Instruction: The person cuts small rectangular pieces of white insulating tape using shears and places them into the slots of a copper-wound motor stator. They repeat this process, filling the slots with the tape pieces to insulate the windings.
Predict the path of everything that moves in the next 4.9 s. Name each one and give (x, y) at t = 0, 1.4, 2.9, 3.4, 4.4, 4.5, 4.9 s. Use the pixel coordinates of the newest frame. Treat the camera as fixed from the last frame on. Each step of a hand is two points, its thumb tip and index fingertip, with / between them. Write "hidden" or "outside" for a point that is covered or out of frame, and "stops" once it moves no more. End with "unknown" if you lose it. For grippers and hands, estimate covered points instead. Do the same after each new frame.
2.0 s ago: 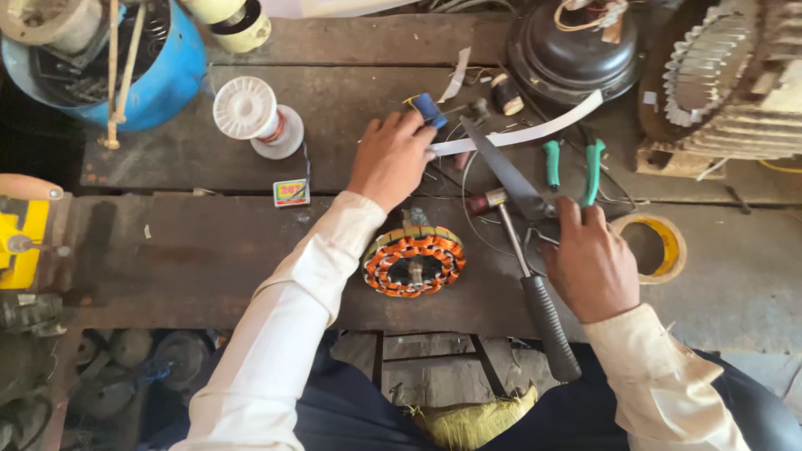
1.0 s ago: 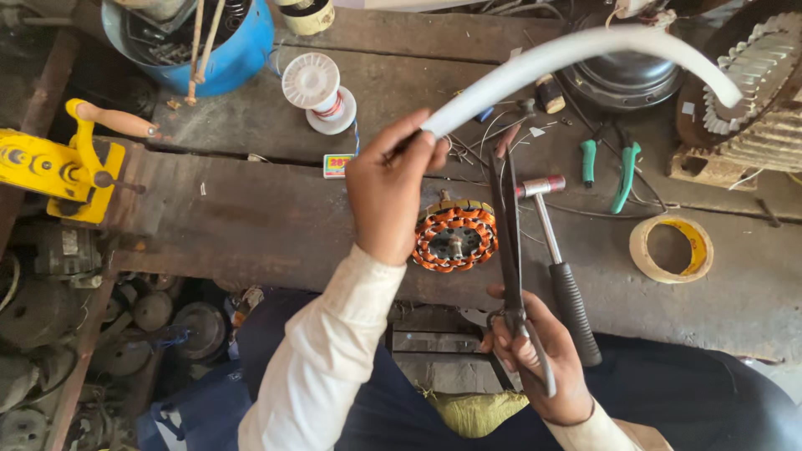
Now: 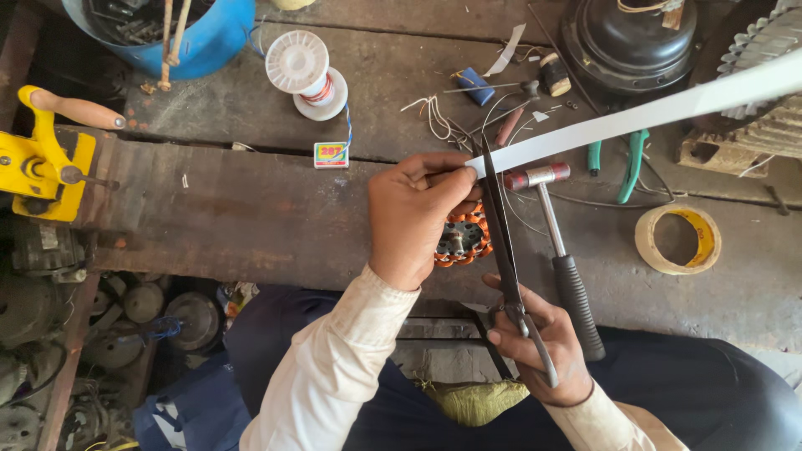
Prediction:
large metal shears: (506, 266) (509, 264) (507, 268) (509, 269) (570, 167) stops
long white insulating strip: (639, 118) (513, 146) stops
small white insulating piece: hidden (485, 170) (484, 170) (486, 178) (469, 199) (481, 220) (520, 292)
left hand: (464, 174)/(466, 161) (477, 177)/(476, 161) (473, 176)/(468, 162) (475, 181)/(470, 169) (457, 210)/(458, 195) (476, 249)/(483, 241) (511, 298)/(512, 289)
right hand: (492, 341)/(486, 280) (490, 342)/(486, 279) (491, 345)/(486, 280) (491, 341)/(488, 282) (564, 225)/(574, 194) (529, 270)/(541, 238) (527, 296)/(531, 292)

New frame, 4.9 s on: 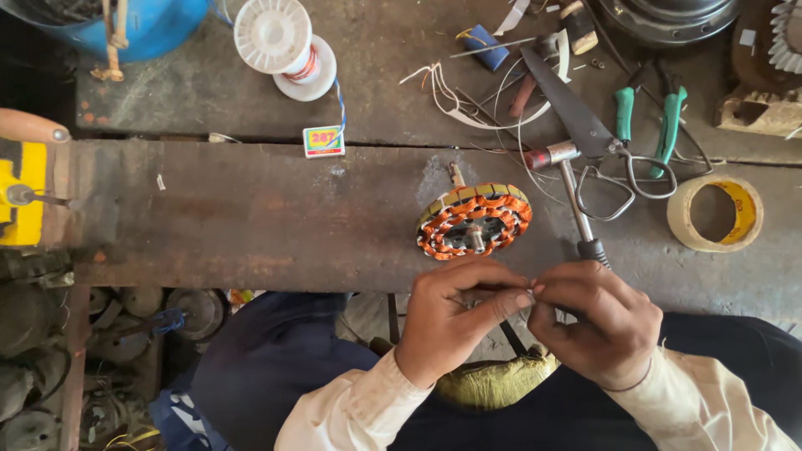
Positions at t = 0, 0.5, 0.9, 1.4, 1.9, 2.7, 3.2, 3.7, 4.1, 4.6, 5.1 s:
small white insulating piece: (531, 289) (521, 289) (528, 296) (535, 287) (522, 290) (545, 251) (496, 214) (511, 249) (516, 260) (529, 260) (492, 262)
copper-wound motor stator: (474, 222) (474, 222) (474, 222) (474, 222) (474, 222) (475, 224) (472, 226) (481, 231) (484, 241) (484, 239) (482, 252)
left hand: (522, 299)/(523, 287) (513, 285)/(510, 283) (516, 296)/(516, 283) (525, 292)/(524, 278) (509, 286)/(506, 286) (471, 234)/(450, 215) (462, 222)/(451, 208) (470, 239)/(465, 231) (472, 246)/(476, 240) (472, 248)/(475, 244) (476, 261)/(474, 258)
right hand: (540, 290)/(545, 289) (530, 298)/(536, 281) (526, 303)/(540, 291) (540, 290)/(549, 280) (530, 297)/(539, 281) (548, 252)/(559, 244) (501, 214)/(493, 200) (516, 244)/(506, 231) (514, 250)/(510, 241) (532, 252)/(532, 243) (499, 271)/(502, 264)

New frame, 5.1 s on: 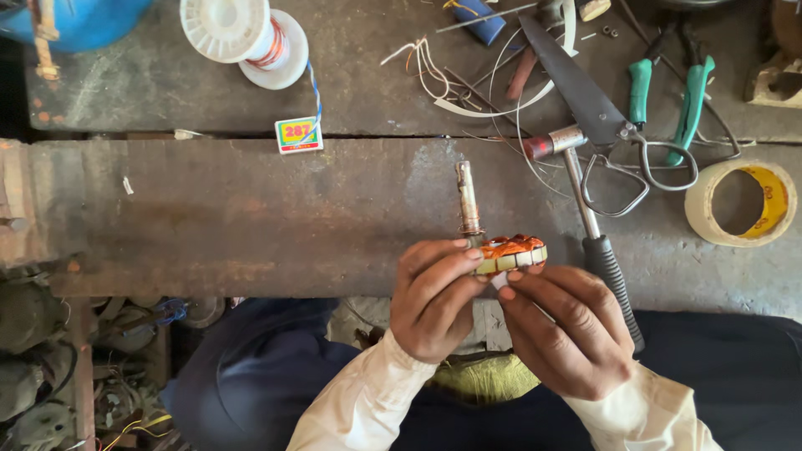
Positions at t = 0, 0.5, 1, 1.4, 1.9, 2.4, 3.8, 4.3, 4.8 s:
small white insulating piece: (499, 281) (502, 293) (504, 296) (505, 295) (506, 296) (505, 293) hidden hidden hidden
copper-wound motor stator: (489, 258) (488, 264) (488, 265) (487, 265) (488, 265) (490, 263) (502, 261) (504, 263) (506, 250)
left hand: (481, 272)/(478, 275) (478, 279)/(472, 290) (478, 282)/(472, 292) (477, 283)/(473, 295) (479, 285)/(473, 294) (486, 285)/(483, 292) (494, 289)/(507, 280) (521, 287)/(520, 278) (519, 278)/(520, 264)
right hand: (507, 287)/(510, 288) (508, 300)/(520, 301) (510, 297)/(521, 300) (508, 297)/(524, 301) (512, 297)/(526, 301) (515, 303)/(522, 298) (549, 294)/(535, 279) (549, 278)/(536, 271) (557, 268)/(544, 257)

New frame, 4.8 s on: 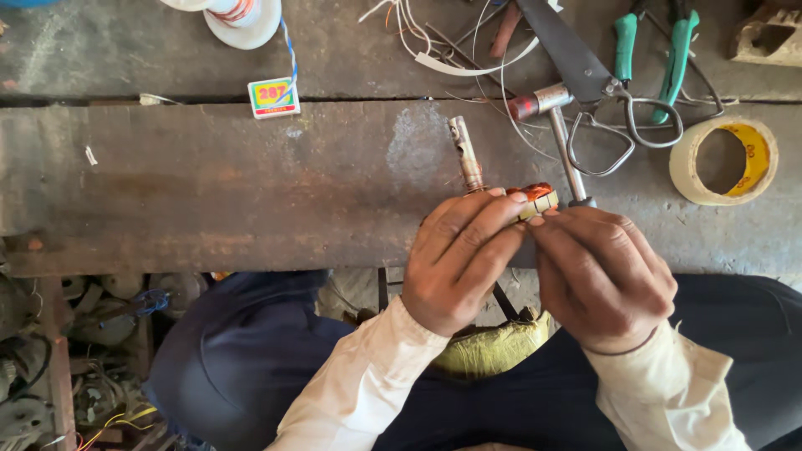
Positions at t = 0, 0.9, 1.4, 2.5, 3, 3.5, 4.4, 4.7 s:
small white insulating piece: hidden hidden (533, 214) (481, 214) (481, 216) (488, 239) (477, 285) (481, 288)
copper-wound motor stator: (499, 213) (494, 210) (498, 211) (470, 206) (469, 208) (468, 229) (468, 239) (471, 242)
left hand: (513, 240)/(514, 224) (499, 220)/(496, 227) (494, 225)/(505, 218) (474, 218)/(433, 199) (479, 226)/(430, 212) (480, 248)/(430, 225) (471, 279)/(457, 250) (472, 281)/(454, 254)
right hand: (551, 228)/(539, 215) (547, 229)/(533, 206) (536, 233)/(537, 217) (492, 226)/(503, 197) (490, 225)/(502, 205) (489, 251)/(506, 218) (488, 298)/(515, 247) (491, 300)/(521, 249)

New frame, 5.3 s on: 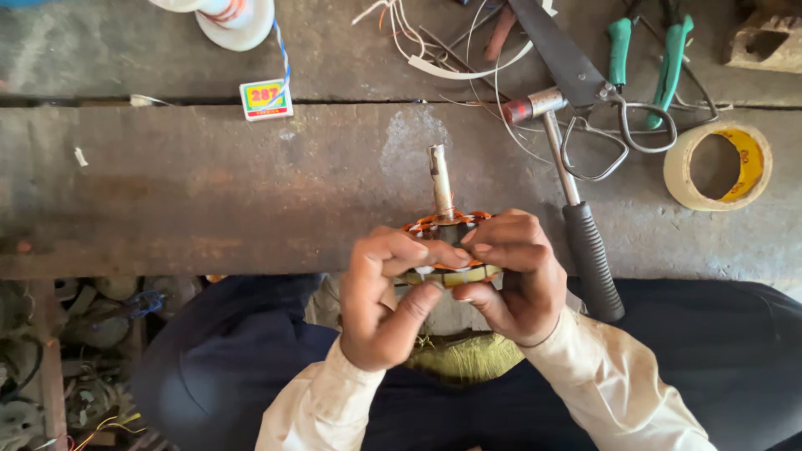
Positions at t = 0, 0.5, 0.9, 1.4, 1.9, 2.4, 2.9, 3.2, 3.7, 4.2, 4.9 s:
small white insulating piece: (446, 286) (436, 278) (436, 282) (441, 277) (428, 281) (455, 256) (453, 230) hidden hidden hidden hidden
copper-wound motor stator: (451, 251) (438, 249) (439, 251) (440, 247) (444, 248) (451, 250) (446, 230) (442, 217) (427, 224) (424, 216) (429, 224)
left hand: (436, 281)/(414, 251) (404, 277)/(382, 242) (408, 276)/(392, 253) (408, 276)/(397, 255) (426, 284)/(420, 264) (433, 258)/(432, 238) (452, 248)/(435, 224) (446, 248)/(417, 203) (440, 239)/(410, 203) (428, 228)/(396, 219) (427, 237)/(405, 232)
right hand: (449, 297)/(485, 253) (421, 299)/(467, 245) (418, 301)/(464, 250) (430, 289)/(459, 242) (442, 296)/(469, 246) (450, 269)/(477, 219) (458, 241)/(473, 199) (460, 221)/(481, 178) (459, 235)/(467, 190) (450, 237)/(464, 191) (449, 245)/(463, 206)

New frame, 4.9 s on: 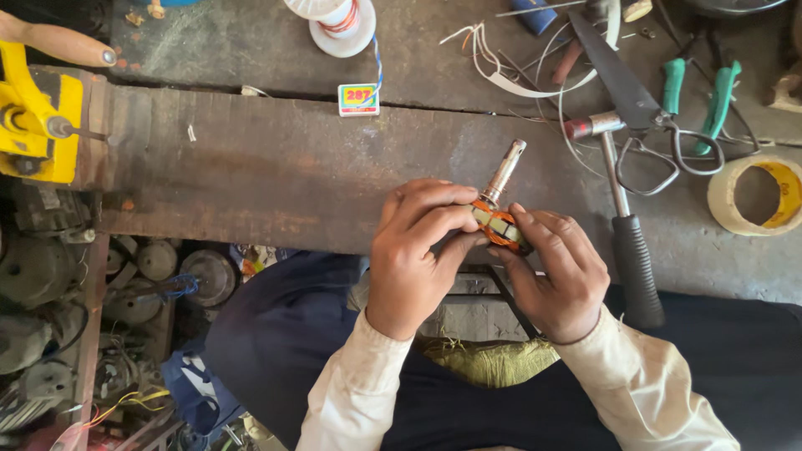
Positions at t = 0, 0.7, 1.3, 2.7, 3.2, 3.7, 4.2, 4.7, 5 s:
large metal shears: (639, 108) (639, 108) (639, 108) (639, 108) (639, 108) (639, 108) (639, 108) (639, 108) (656, 114)
long white insulating strip: (569, 88) (569, 88) (569, 88) (569, 88) (569, 88) (569, 88) (569, 88) (569, 88) (588, 82)
copper-wound motor stator: (485, 222) (484, 228) (483, 213) (493, 209) (497, 205) (500, 192) (481, 187) (468, 193) (468, 193)
left hand: (482, 233)/(467, 223) (487, 236)/(474, 226) (476, 213)/(473, 212) (483, 218)/(490, 218) (485, 212)/(493, 213) (485, 190)/(488, 173) (486, 202)/(468, 160) (496, 69)/(492, 17) (513, 84)/(509, 69)
right hand: (496, 246)/(518, 209) (497, 241)/(524, 207) (502, 234)/(524, 190) (515, 224)/(533, 213) (517, 208)/(528, 212) (519, 185)/(522, 173) (569, 228)/(572, 188) (652, 179)/(693, 122) (674, 170)/(710, 115)

